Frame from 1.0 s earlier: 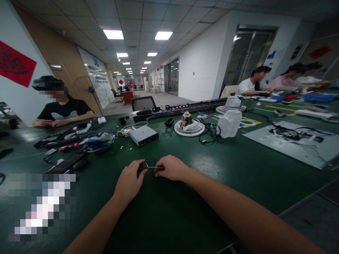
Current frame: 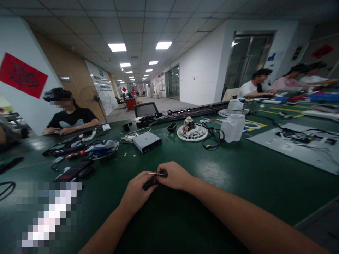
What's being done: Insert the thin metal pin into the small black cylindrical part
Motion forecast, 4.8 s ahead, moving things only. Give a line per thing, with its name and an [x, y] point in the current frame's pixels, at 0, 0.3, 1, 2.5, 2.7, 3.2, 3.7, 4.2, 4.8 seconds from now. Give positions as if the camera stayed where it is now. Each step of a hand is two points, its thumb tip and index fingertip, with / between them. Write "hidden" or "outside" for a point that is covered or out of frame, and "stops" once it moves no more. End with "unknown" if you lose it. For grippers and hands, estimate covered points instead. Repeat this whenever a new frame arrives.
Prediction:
left hand: [154, 186]/[158, 176] [153, 184]/[157, 176] [151, 183]/[152, 178] [151, 183]/[153, 177] [151, 183]/[153, 177] [151, 183]/[152, 177] [152, 185]/[154, 177] [152, 184]/[154, 176] [151, 182]/[152, 173]
right hand: [158, 179]/[158, 178] [157, 179]/[157, 176] [162, 177]/[159, 177] [163, 177]/[162, 173] [163, 179]/[163, 177] [163, 176]/[163, 175] [162, 180]/[163, 179] [164, 174]/[167, 174] [158, 183]/[158, 180]

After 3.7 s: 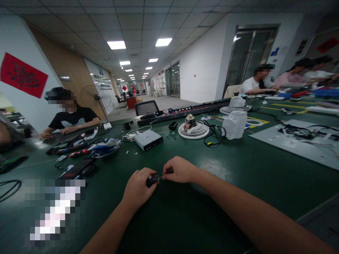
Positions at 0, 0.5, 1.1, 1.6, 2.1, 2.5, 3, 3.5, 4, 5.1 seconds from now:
small black cylindrical part: [152, 181] [152, 179] [150, 178] [148, 176] [147, 175] [149, 173] [151, 176] [152, 177] [152, 177] [147, 173]
thin metal pin tool with dark handle: [166, 174] [166, 170] [162, 173] [162, 174] [162, 172] [161, 164] [161, 167] [162, 169] [162, 171] [163, 166]
tiny metal insert: [160, 179] [162, 178] hidden hidden hidden [156, 169] hidden hidden hidden hidden
left hand: [154, 182]/[156, 175] [154, 181]/[156, 173] [153, 179]/[153, 170] [153, 178]/[151, 174] [152, 177]/[149, 173] [151, 176]/[151, 169] [154, 179]/[154, 170] [155, 180]/[157, 173] [155, 180]/[157, 172] [150, 175]/[149, 170]
right hand: [164, 177]/[164, 176] [166, 171]/[168, 171] [160, 180]/[160, 177] [162, 182]/[161, 176] [163, 179]/[163, 175] [160, 170]/[159, 168] [159, 172]/[156, 172] [158, 175]/[158, 172] [158, 177]/[158, 172] [165, 168]/[162, 167]

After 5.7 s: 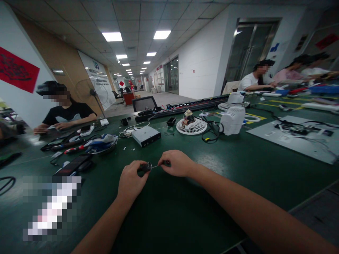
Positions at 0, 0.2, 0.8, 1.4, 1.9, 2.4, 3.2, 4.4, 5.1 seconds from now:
small black cylindrical part: [145, 169] [145, 169] [146, 170] [145, 168] [143, 167] [145, 168] [145, 168] [148, 172] [152, 171]
left hand: [147, 171]/[147, 166] [148, 171]/[147, 166] [149, 172]/[149, 166] [147, 170]/[148, 165] [146, 169]/[145, 164] [147, 170]/[147, 165] [147, 170]/[148, 165] [153, 174]/[152, 168] [153, 175]/[155, 168]
right hand: [163, 166]/[159, 166] [162, 166]/[159, 166] [163, 163]/[160, 163] [164, 165]/[161, 164] [165, 165]/[161, 165] [163, 165]/[160, 165] [165, 163]/[163, 161] [157, 168]/[155, 166] [156, 171]/[158, 166]

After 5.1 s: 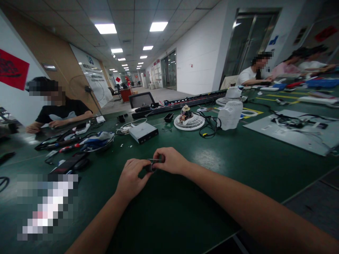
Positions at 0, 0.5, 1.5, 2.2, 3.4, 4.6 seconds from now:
small black cylindrical part: [149, 167] [148, 166] [141, 164] [144, 166] [145, 168] [146, 169]
left hand: [150, 171]/[152, 164] [150, 170]/[151, 164] [144, 167]/[144, 162] [146, 168]/[147, 164] [147, 170]/[148, 165] [148, 171]/[150, 166]
right hand: [153, 167]/[155, 162] [153, 165]/[153, 163] [159, 162]/[154, 161] [161, 161]/[160, 161] [161, 163]/[159, 163] [153, 166]/[152, 164]

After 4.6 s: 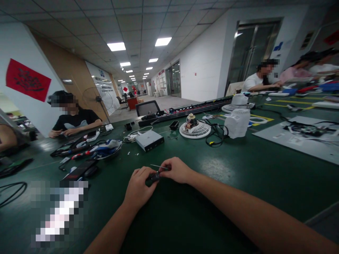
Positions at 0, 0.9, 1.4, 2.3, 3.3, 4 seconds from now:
left hand: [155, 180]/[156, 175] [157, 181]/[158, 174] [157, 182]/[159, 178] [156, 179]/[158, 174] [151, 176]/[150, 171] [153, 178]/[153, 173]
right hand: [160, 175]/[159, 173] [160, 178]/[161, 175] [160, 182]/[161, 176] [158, 176]/[159, 173] [167, 167]/[162, 168] [168, 169]/[163, 171]

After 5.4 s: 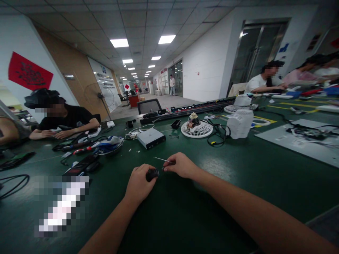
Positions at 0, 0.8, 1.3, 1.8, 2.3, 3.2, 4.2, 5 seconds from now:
thin metal pin tool with dark handle: [166, 161] [162, 167] [162, 166] [168, 158] [165, 165] [168, 168] [167, 158] [166, 157]
left hand: [155, 177]/[156, 172] [160, 180]/[163, 174] [160, 180]/[164, 169] [153, 173]/[154, 164] [155, 174]/[156, 164] [155, 177]/[161, 166] [155, 176]/[155, 165] [158, 178]/[160, 167]
right hand: [165, 171]/[164, 169] [161, 177]/[162, 172] [161, 173]/[161, 173] [167, 159]/[171, 166] [168, 166]/[166, 167] [166, 169]/[169, 171] [167, 170]/[171, 167] [161, 174]/[167, 168]

